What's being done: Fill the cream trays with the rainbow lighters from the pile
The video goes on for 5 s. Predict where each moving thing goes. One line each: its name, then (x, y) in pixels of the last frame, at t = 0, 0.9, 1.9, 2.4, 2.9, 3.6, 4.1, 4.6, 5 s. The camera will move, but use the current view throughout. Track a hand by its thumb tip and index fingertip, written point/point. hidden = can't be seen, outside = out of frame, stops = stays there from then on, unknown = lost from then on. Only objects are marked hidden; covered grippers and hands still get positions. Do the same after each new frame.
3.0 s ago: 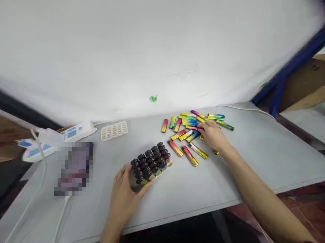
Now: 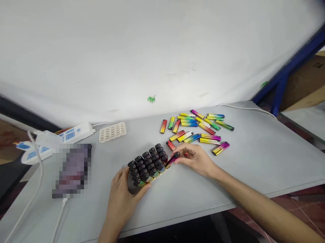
cream tray filled with lighters: (148, 167) (154, 167) (154, 165) (134, 151) (120, 129) stops
cream slotted tray: (112, 132) (112, 132) (121, 138) (164, 113) (146, 171) (149, 170) (168, 174) (165, 177) (166, 177)
magenta and gold lighter: (173, 159) (171, 162) (172, 160) (148, 145) (132, 125) stops
red and gold lighter: (172, 146) (172, 146) (172, 146) (172, 146) (172, 146) (173, 152) (181, 147) (178, 158) (178, 156)
left hand: (146, 181)/(133, 169) (148, 182)/(134, 164) (147, 182)/(133, 163) (130, 163)/(123, 149) (118, 139)/(107, 131) (143, 177)/(139, 166) (160, 183)/(155, 165) (159, 188)/(149, 167) (160, 188)/(149, 167)
right hand: (173, 162)/(173, 155) (153, 131)/(155, 133) (134, 138)/(135, 137) (180, 129)/(181, 130) (166, 170)/(166, 171) (172, 147)/(170, 149) (180, 135)/(174, 147) (173, 147)/(180, 166) (174, 145)/(180, 164)

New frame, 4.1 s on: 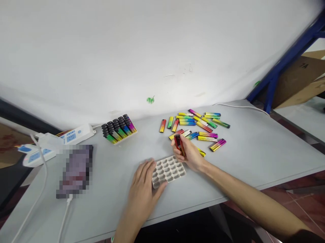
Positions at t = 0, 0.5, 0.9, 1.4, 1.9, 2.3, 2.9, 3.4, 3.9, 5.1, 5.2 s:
cream slotted tray: (168, 171) (166, 174) (166, 174) (168, 172) (171, 178) (170, 180) (171, 173) stops
red and gold lighter: (180, 144) (177, 156) (178, 153) (173, 152) (160, 165) (157, 169) stops
red and gold lighter: (176, 134) (176, 134) (176, 134) (176, 134) (176, 134) (176, 134) (174, 139) (175, 144) (183, 150) (187, 145) (187, 145)
left hand: (161, 180)/(156, 163) (160, 185)/(150, 165) (162, 185)/(150, 165) (158, 186)/(151, 166) (162, 191)/(154, 165) (162, 191)/(154, 169) (160, 188)/(152, 168) stops
right hand: (179, 133)/(173, 145) (173, 145)/(180, 163) (173, 143)/(180, 160) (172, 142)/(169, 154) (158, 171)/(162, 162) (157, 173)/(159, 166) (178, 140)/(174, 137) (177, 139)/(174, 132) (176, 138)/(172, 137) (182, 135)/(186, 151) (183, 135)/(186, 150)

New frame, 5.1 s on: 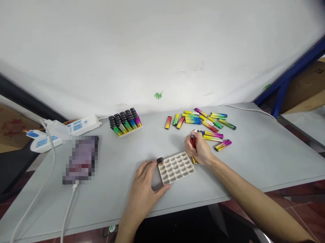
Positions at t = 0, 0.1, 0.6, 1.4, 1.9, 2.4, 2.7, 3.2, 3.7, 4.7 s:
cream slotted tray: (176, 169) (176, 169) (176, 168) (175, 171) (173, 172) (177, 170) (177, 176) (176, 175) (175, 176) (174, 178)
red and gold lighter: (193, 142) (193, 142) (194, 141) (170, 157) (167, 161) (168, 162) (167, 167) stops
red and gold lighter: (194, 160) (194, 160) (194, 160) (194, 160) (194, 160) (198, 160) (205, 167) (208, 165) (211, 163) (175, 172)
left hand: (164, 182)/(157, 162) (164, 183)/(157, 162) (164, 183)/(157, 163) (164, 183)/(157, 163) (165, 182)/(156, 161) (165, 184)/(158, 163) (164, 190)/(155, 167) stops
right hand: (189, 132)/(192, 148) (190, 132)/(193, 147) (190, 131)/(192, 147) (169, 161)/(171, 154) (166, 166)/(167, 156) (196, 157)/(197, 155) (202, 158)/(193, 155) unknown

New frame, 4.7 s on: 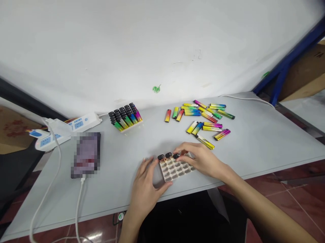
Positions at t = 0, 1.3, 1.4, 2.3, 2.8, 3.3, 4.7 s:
cream slotted tray: (176, 167) (177, 165) (178, 164) (176, 164) (169, 159) stops
red and gold lighter: (161, 159) (161, 159) (161, 159) (159, 158) (151, 154) stops
red and gold lighter: (169, 157) (169, 156) (169, 156) (166, 156) (159, 151) stops
red and gold lighter: (176, 157) (175, 153) (175, 153) (173, 152) (165, 148) stops
red and gold lighter: (180, 115) (184, 121) (188, 123) (186, 128) (173, 136) (171, 141) (171, 145)
red and gold lighter: (168, 115) (168, 115) (168, 115) (168, 115) (168, 115) (168, 115) (192, 126)
left hand: (167, 180)/(157, 160) (165, 179)/(157, 160) (165, 179)/(157, 160) (164, 177)/(156, 159) (159, 172)/(149, 155) stops
right hand: (178, 159)/(174, 154) (186, 117)/(184, 126) (186, 115)/(190, 129) (183, 118)/(184, 132) (171, 136)/(173, 133) (171, 145)/(171, 139) (192, 115)/(190, 130)

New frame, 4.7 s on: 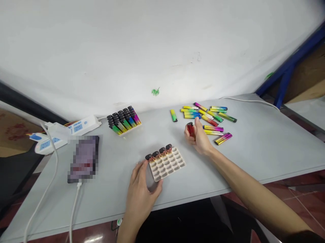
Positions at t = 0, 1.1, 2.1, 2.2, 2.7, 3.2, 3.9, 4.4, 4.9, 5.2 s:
red and gold lighter: (191, 130) (183, 133) (175, 146) stops
silver and gold lighter: (195, 128) (195, 128) (192, 131) (190, 133) (183, 133) (187, 125) (191, 129) (194, 131) stops
blue and gold lighter: (200, 129) (200, 129) hidden hidden (186, 127) (186, 129) (187, 131) stops
right hand: (191, 119)/(189, 134) (184, 125)/(178, 132) (186, 129)/(189, 130) (183, 133)/(188, 133) (184, 133)/(186, 133) (187, 131)/(186, 127) (193, 119)/(189, 135) (192, 119)/(194, 137) stops

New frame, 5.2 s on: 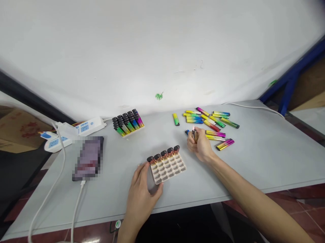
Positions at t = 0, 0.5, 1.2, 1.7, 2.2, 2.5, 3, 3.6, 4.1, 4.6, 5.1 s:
cream slotted tray: (169, 167) (169, 167) (163, 174) (163, 172) (169, 168) (169, 169) (169, 168) (169, 168) (169, 169) (165, 172) (170, 168)
silver and gold lighter: (196, 136) (184, 147) (158, 166) (153, 166) stops
silver and gold lighter: hidden (202, 158) (202, 158) (202, 158) (199, 151) (193, 141) (198, 143) (199, 144) (176, 163) (156, 168) (157, 164)
left hand: (157, 180)/(148, 163) (158, 181)/(149, 163) (160, 181)/(148, 163) (160, 181)/(149, 163) (159, 181)/(149, 163) (159, 181)/(149, 164) (159, 181)/(149, 164) (160, 180)/(148, 163) (154, 168)/(152, 159) stops
right hand: (193, 126)/(195, 141) (181, 150)/(181, 146) (157, 170)/(158, 167) (165, 165)/(169, 164) (202, 152)/(200, 152) (195, 133)/(189, 141) (195, 135)/(198, 150) (195, 135)/(198, 150) (177, 163)/(180, 161) (162, 166)/(160, 161) (190, 144)/(193, 148)

